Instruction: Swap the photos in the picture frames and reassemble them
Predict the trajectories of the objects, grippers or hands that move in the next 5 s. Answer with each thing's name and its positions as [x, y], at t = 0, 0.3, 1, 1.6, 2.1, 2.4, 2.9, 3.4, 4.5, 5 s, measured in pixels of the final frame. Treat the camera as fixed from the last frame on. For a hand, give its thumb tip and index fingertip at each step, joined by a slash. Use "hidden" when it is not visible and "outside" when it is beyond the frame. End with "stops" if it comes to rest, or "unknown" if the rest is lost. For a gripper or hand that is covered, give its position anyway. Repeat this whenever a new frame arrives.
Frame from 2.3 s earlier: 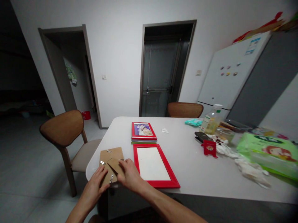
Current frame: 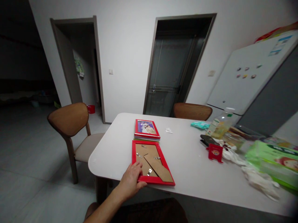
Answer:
left hand: [146, 186]/[144, 175] [145, 185]/[144, 176] [145, 184]/[143, 176] [144, 182]/[144, 174] [143, 183]/[143, 173] [143, 185]/[143, 176] [144, 184]/[144, 169] [143, 186]/[143, 169] [153, 193]/[155, 177] [153, 192]/[154, 175]

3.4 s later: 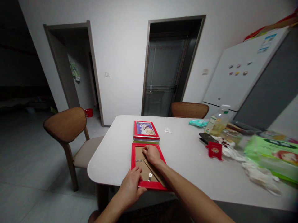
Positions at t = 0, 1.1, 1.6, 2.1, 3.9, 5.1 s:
red picture frame with photo of couple in red and black: [149, 165] [150, 168] [148, 168] [154, 149] [189, 160] [189, 160]
brown backing board with stand: [148, 165] [150, 168] [147, 168] [153, 147] hidden hidden
red picture frame for purple wedding photo: [146, 129] [146, 129] [146, 129] [146, 129] [146, 129] [150, 160]
left hand: [145, 191]/[144, 173] [156, 198]/[157, 180] [155, 197]/[156, 178] [156, 167]/[155, 164] [142, 147]/[139, 146] [154, 181]/[161, 167]
right hand: [144, 150]/[144, 152] [146, 149]/[146, 151] [143, 146]/[145, 147] [156, 154]/[152, 156] [149, 140]/[146, 135] [161, 149]/[156, 149]

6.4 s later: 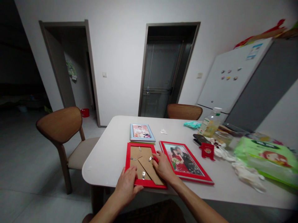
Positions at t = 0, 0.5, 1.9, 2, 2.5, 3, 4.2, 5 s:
brown backing board with stand: [145, 164] [145, 164] [145, 164] [145, 164] [143, 160] [124, 158] [109, 161] [109, 161]
purple wedding photo with cream back: hidden hidden hidden hidden hidden [146, 161] [145, 157] [128, 160]
left hand: [141, 188]/[138, 169] [142, 185]/[139, 170] [141, 185]/[139, 167] [142, 185]/[138, 167] [138, 174]/[134, 161] [115, 154]/[111, 148] [152, 170]/[155, 157] [116, 171]/[116, 161]
right hand: [154, 160]/[151, 155] [143, 173]/[141, 173] [140, 151]/[138, 148] [141, 155]/[141, 150] [146, 163]/[145, 159] [146, 154]/[145, 150] [154, 153]/[158, 144] [158, 159]/[157, 158]

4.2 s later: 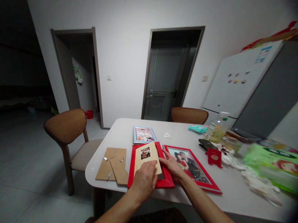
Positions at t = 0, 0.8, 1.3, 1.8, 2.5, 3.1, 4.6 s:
brown backing board with stand: [113, 165] [113, 165] [113, 165] [113, 165] [113, 165] [113, 165] [135, 161]
purple wedding photo with cream back: [148, 161] [130, 163] [131, 164] [130, 161] [154, 166] [149, 164] [150, 156]
left hand: [155, 175]/[159, 161] [119, 174]/[118, 164] [120, 176]/[119, 166] [134, 177]/[137, 160] [137, 170]/[136, 160] [141, 181]/[144, 175] [132, 176]/[131, 161]
right hand: [158, 158]/[161, 148] [161, 164]/[161, 162] [159, 164]/[158, 160] [136, 155]/[134, 149] unknown

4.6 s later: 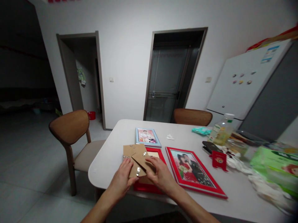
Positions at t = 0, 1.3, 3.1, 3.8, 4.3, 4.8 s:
brown backing board with stand: [137, 162] [150, 167] [150, 166] [150, 166] [147, 171] [150, 170]
left hand: [135, 177]/[134, 162] [150, 185]/[148, 175] [149, 194]/[146, 172] [150, 196]/[146, 172] [149, 200]/[146, 179] [153, 206]/[153, 183]
right hand: [149, 171]/[144, 160] [159, 179]/[156, 172] unknown

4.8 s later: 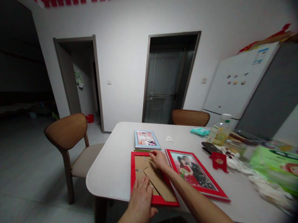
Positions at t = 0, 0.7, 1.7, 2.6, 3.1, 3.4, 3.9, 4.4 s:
red picture frame for purple wedding photo: [151, 177] [166, 159] [193, 168] stops
purple wedding photo with cream back: hidden [167, 158] [193, 167] stops
light blue picture frame: [147, 139] [147, 139] [157, 138] [145, 144] [148, 170] [146, 176] stops
left hand: [154, 214]/[154, 189] [164, 163]/[151, 151] unknown
right hand: [151, 153]/[150, 154] [179, 162]/[177, 155] [155, 146]/[156, 143] [141, 160]/[140, 148] [158, 169]/[151, 160] [159, 178]/[156, 166] [161, 176]/[157, 170] [156, 168]/[154, 168]

